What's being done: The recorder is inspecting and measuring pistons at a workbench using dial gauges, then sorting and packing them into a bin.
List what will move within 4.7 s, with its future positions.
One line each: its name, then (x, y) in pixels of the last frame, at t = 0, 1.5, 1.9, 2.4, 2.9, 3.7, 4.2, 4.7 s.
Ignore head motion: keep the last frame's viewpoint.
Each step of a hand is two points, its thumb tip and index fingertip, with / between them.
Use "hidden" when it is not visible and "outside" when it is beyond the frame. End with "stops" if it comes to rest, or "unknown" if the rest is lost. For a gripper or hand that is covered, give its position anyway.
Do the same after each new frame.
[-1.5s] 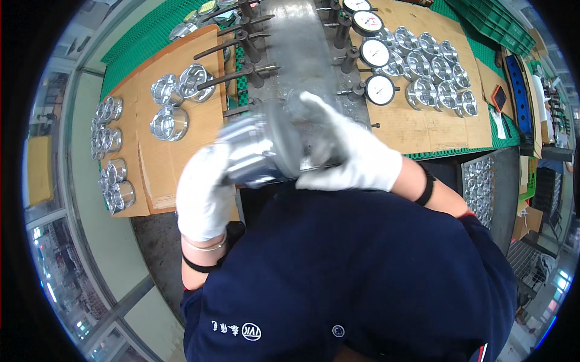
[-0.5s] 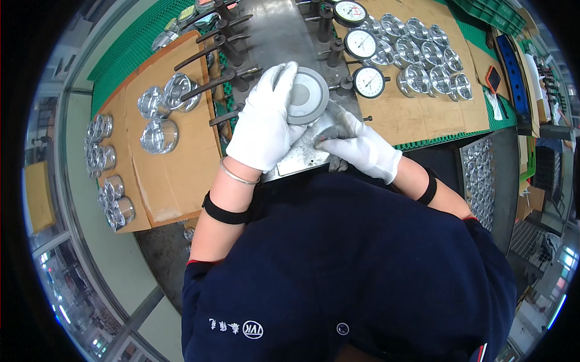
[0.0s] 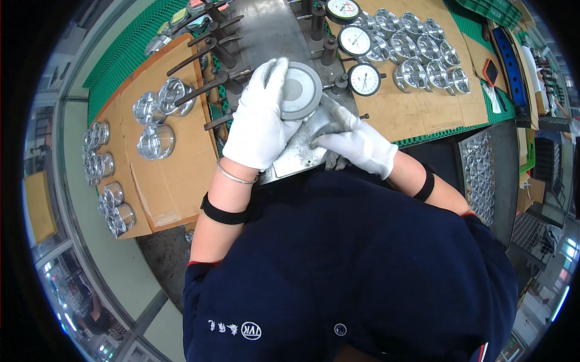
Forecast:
silver piston: (294, 91) (388, 79) stops
silver piston: (156, 142) (171, 171) (295, 137) (296, 104) (295, 91) (406, 128) (458, 112) (462, 108)
silver piston: (149, 109) (149, 109) (149, 109) (149, 109) (149, 109) (149, 109) (147, 107) (165, 170)
silver piston: (176, 97) (176, 97) (176, 97) (176, 97) (176, 97) (176, 97) (176, 97) (173, 137)
left hand: (297, 113)/(289, 59) (147, 156)/(140, 143) (259, 149)/(253, 120) (297, 129)/(290, 72) (291, 118)/(294, 60) (237, 99)/(239, 73) (161, 117)/(161, 107) (170, 161)/(162, 153)
right hand: (317, 143)/(322, 101) (412, 80)/(415, 62) (300, 171)/(296, 87) (327, 145)/(328, 103) (319, 144)/(322, 100) (406, 115)/(396, 94) (459, 118)/(454, 119) (472, 103)/(478, 110)

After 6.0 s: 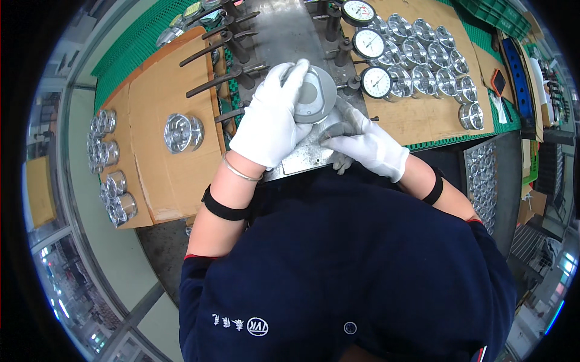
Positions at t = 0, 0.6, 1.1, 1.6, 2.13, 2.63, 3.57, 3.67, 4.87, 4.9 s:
silver piston: (308, 94) (309, 87) (453, 95) (452, 114) (457, 117) (457, 117) (457, 117) (457, 117) hidden hidden
silver piston: (183, 133) (183, 133) (183, 133) (172, 150) (304, 139) (307, 100) (370, 140) (422, 128) hidden hidden
left hand: (306, 119)/(306, 63) (310, 111)/(305, 61) (192, 124)/(179, 110) (183, 154)/(172, 151) (269, 134)/(279, 128) (307, 125)/(301, 69) (328, 142)/(331, 109) (316, 169)/(325, 143) (260, 233)/(253, 227) (263, 224)/(257, 217)
right hand: (328, 142)/(331, 101) (327, 140)/(333, 92) (459, 111)/(451, 106) (456, 120)/(460, 116) (311, 175)/(316, 85) (334, 149)/(335, 99) (383, 128)/(376, 94) (428, 123)/(414, 107) (413, 165)/(409, 157) (428, 143)/(421, 134)

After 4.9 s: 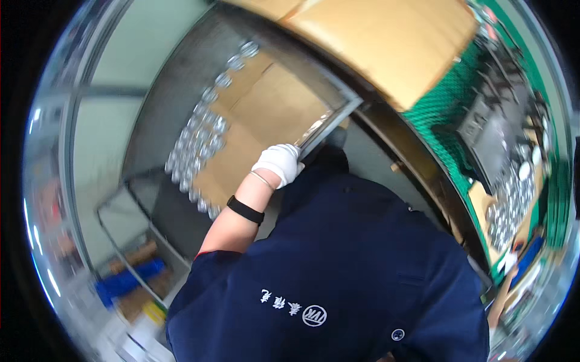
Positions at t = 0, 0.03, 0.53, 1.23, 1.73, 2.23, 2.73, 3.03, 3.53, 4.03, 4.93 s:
bunch of four silver pistons: hidden hidden (212, 148) (212, 148) (212, 148) (221, 147) (221, 149) (235, 164) (225, 173) (185, 136) outside
bunch of four silver pistons: hidden hidden (228, 125) (228, 125) (228, 125) (233, 122) (234, 123) (243, 139) (236, 114) (255, 30) outside
left hand: (348, 147)/(344, 135) (362, 144)/(358, 132) (175, 255)/(171, 258) (187, 164)/(183, 165) (226, 151)/(214, 143) (228, 149)/(222, 142) (227, 151)/(225, 144) (238, 166)/(239, 161) (228, 178)/(230, 173) (183, 144)/(180, 136) outside
right hand: (454, 230)/(456, 223) (482, 230)/(483, 220) (378, 154)/(375, 145) (203, 87)/(199, 76) (240, 130)/(232, 118) (244, 125)/(239, 123) (243, 126)/(242, 125) (249, 140)/(250, 139) (247, 123)/(248, 109) (296, 44)/(303, 26) outside

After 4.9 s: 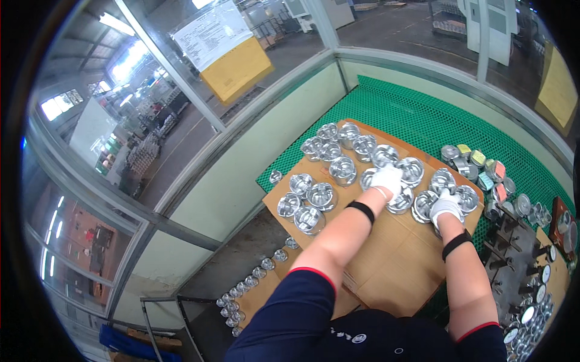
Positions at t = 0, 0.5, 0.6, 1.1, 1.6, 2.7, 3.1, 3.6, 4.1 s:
bunch of four silver pistons: (250, 343) (250, 343) (250, 343) (250, 343) (250, 343) (268, 349) (267, 342) (255, 335) (256, 335)
left hand: (397, 181)/(396, 179) (318, 254)/(311, 229) (281, 271)/(275, 251) (204, 317)/(199, 311) (238, 355)/(239, 352) (268, 357)/(265, 352) (266, 346)/(265, 343) (256, 336)/(251, 330) (255, 337)/(252, 331)
right hand: (436, 204)/(445, 191) (439, 193)/(446, 180) (439, 189)/(445, 171) (216, 277)/(217, 260) (257, 323)/(263, 316) (247, 316)/(248, 312) (242, 313)/(243, 310) (241, 314)/(237, 316) (244, 313)/(240, 316)

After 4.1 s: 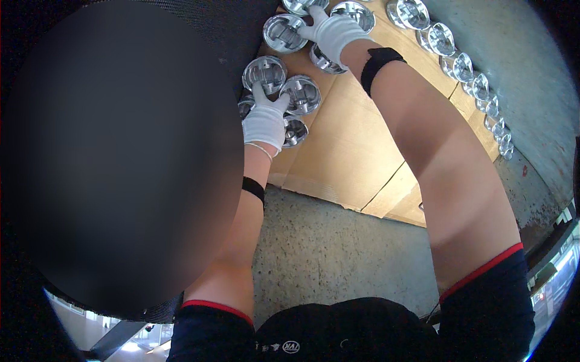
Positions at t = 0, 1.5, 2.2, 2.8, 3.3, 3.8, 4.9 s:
bunch of four silver pistons: (276, 102) (340, 282) (456, 351) (498, 332) (503, 309) stops
bunch of four silver pistons: (319, 29) (460, 315) (463, 342) (463, 337) stops
left hand: (277, 118)/(285, 94) (344, 298)/(352, 277) (441, 360)/(461, 352) (493, 333)/(498, 329) (510, 313)/(513, 311) (440, 348)/(448, 339) unknown
right hand: (325, 44)/(303, 31) (444, 325)/(464, 301) (468, 340)/(470, 335) outside outside outside outside

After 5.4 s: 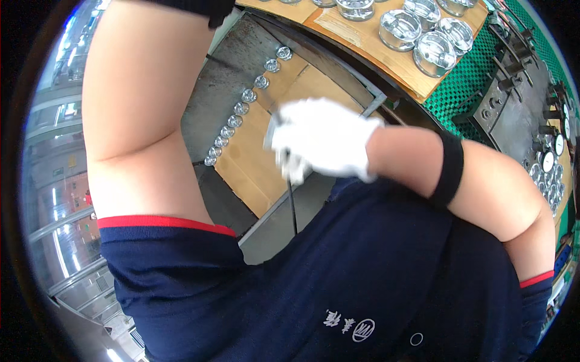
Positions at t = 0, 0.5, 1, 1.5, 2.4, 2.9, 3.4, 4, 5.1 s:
silver piston: (434, 53) (434, 53) (434, 53) (434, 53) (434, 53) (434, 53) (431, 54) (429, 54) (529, 155)
left hand: outside (296, 206)/(302, 201) (237, 195)/(232, 190) (197, 112)/(195, 105) unknown
right hand: (270, 144)/(277, 151) (305, 80)/(304, 89) (470, 164)/(461, 146) (536, 209)/(532, 199) unknown

